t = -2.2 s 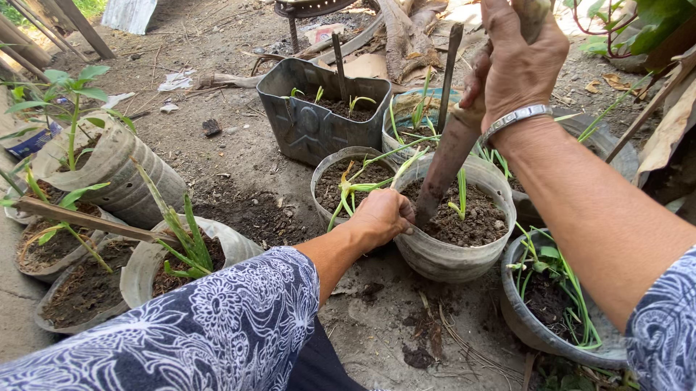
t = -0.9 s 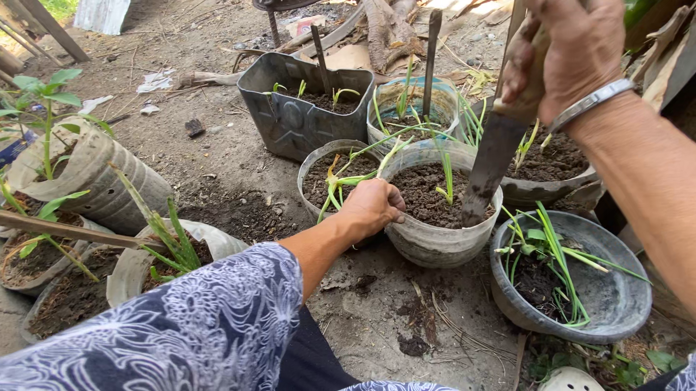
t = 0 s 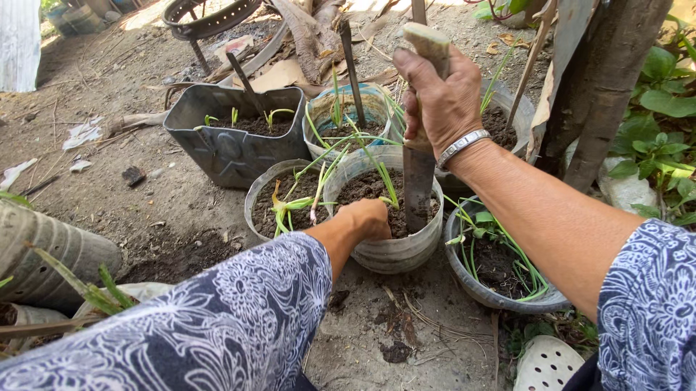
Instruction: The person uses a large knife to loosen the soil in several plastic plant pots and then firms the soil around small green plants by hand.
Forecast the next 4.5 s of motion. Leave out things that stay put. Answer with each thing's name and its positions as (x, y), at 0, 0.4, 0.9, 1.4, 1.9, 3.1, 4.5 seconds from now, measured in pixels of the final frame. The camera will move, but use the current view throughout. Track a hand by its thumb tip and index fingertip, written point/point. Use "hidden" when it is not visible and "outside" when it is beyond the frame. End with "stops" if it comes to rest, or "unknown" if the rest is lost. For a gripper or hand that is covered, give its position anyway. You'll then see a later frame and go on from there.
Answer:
large knife with pale handle: (420, 143) (425, 140) (425, 140) (425, 142) (421, 140) (421, 139) (408, 110)
left hand: (383, 235)/(376, 227) (388, 232)/(385, 227) (359, 216)/(368, 198) (368, 231)/(365, 216) (367, 210)/(379, 208) (388, 226)/(381, 221) (375, 255)/(357, 234)
right hand: (402, 55)/(407, 55) (405, 51)/(409, 46) (404, 52)/(410, 35) (405, 52)/(411, 45) (399, 54)/(409, 56) (399, 56)/(406, 51) outside

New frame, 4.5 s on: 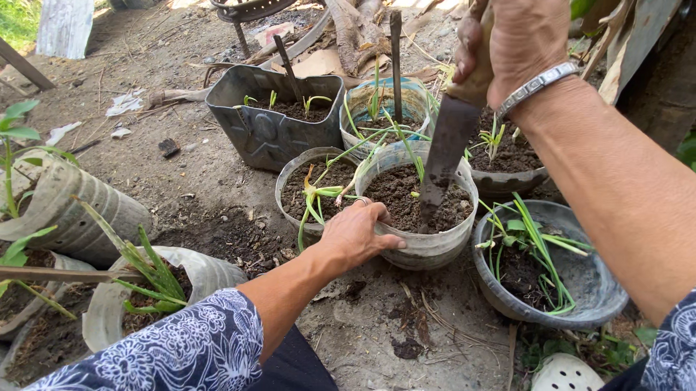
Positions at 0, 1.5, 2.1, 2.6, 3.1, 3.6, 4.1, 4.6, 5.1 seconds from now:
large knife with pale handle: (463, 98) (448, 101) (459, 119) (456, 138) (467, 121) (461, 125) (459, 123) (457, 126) (476, 116)
left hand: (405, 245)/(387, 222) (403, 235)/(380, 215) (403, 236)/(380, 215) (409, 236)/(384, 215) (414, 209)/(392, 210) (408, 215)/(404, 217) (413, 194)/(416, 190) (416, 267)/(429, 252) (423, 236)/(403, 231)
right hand: outside (458, 4)/(465, 27) (429, 39)/(444, 79) (421, 52)/(431, 74) (436, 32)/(448, 57) (418, 46)/(435, 56) (415, 48)/(434, 56) (410, 49)/(425, 52) (448, 21)/(459, 27)

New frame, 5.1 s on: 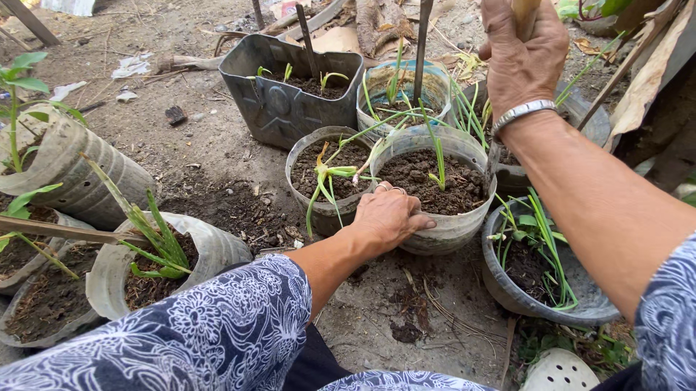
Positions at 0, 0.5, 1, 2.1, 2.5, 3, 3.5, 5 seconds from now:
large knife with pale handle: (505, 109) (487, 117) (494, 96) (496, 119) (527, 128) (516, 134) (519, 130) (532, 101)
right hand: (490, 6)/(497, 15) (473, 20)/(480, 61) outside/(496, 23) (472, 20)/(478, 58) (533, 20)/(541, 53) (507, 49)/(519, 71) (518, 46)/(523, 73) outside/(555, 19)

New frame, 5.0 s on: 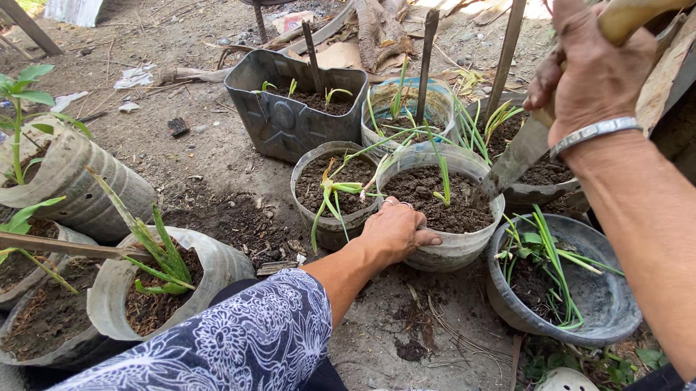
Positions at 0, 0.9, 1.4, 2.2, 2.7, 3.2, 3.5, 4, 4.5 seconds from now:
large knife with pale handle: (542, 122) (528, 119) (531, 111) (625, 84) (589, 206) (538, 232) (519, 235) (516, 212) (516, 212)
left hand: (440, 244)/(417, 237) (442, 244)/(419, 235) (441, 244)/(416, 237) (440, 246)/(418, 236) (442, 247)/(420, 238) (442, 248)/(422, 237) (442, 248)/(422, 239) (444, 250)/(421, 242) (413, 182)/(425, 176)
right hand: outside/(565, 43) (532, 14)/(523, 43) outside/(526, 34) outside (570, 101)/(585, 124) (504, 186)/(523, 193) (491, 205)/(515, 191) (481, 191)/(489, 190) (450, 221)/(454, 219)

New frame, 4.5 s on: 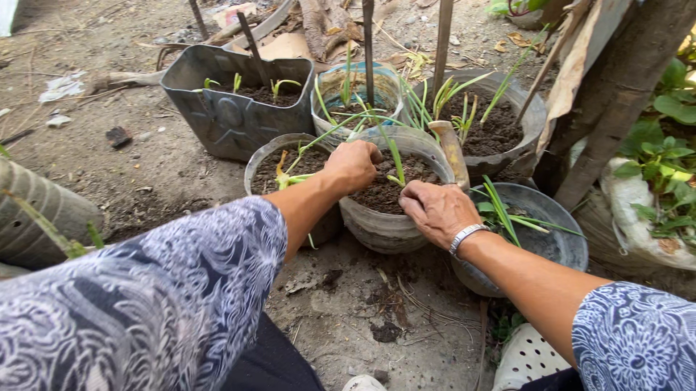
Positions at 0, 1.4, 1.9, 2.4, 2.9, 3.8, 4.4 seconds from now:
large knife with pale handle: (462, 182) (462, 182) (462, 182) (462, 182) (462, 182) (465, 159) outside
left hand: (368, 167)/(380, 160) (404, 181)/(397, 187) (381, 174)/(379, 179) (384, 167)/(368, 181) (392, 165)/(373, 179) (377, 190)/(374, 191) (402, 208)/(385, 189)
right hand: (404, 201)/(409, 198) (392, 228)/(403, 221) (393, 224)/(409, 217) (394, 230)/(408, 220) (393, 223)/(409, 218) (456, 139)/(465, 116) outside

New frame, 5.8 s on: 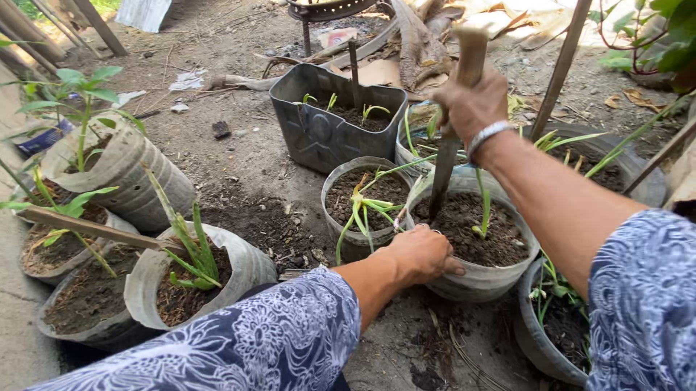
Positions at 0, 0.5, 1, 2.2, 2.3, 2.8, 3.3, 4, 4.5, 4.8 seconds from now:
large knife with pale handle: (451, 133) (460, 125) (466, 112) (460, 169) (459, 154) (473, 129) (471, 124) (463, 166) (460, 167) (466, 149)
right hand: (441, 91)/(446, 88) (441, 88)/(453, 89) (438, 68)/(455, 68) (438, 135)/(456, 130) (431, 125)/(446, 127) (445, 83)/(457, 90) (444, 79)/(459, 82) (434, 141)/(451, 143) (430, 137)/(450, 125) (436, 115)/(453, 123)

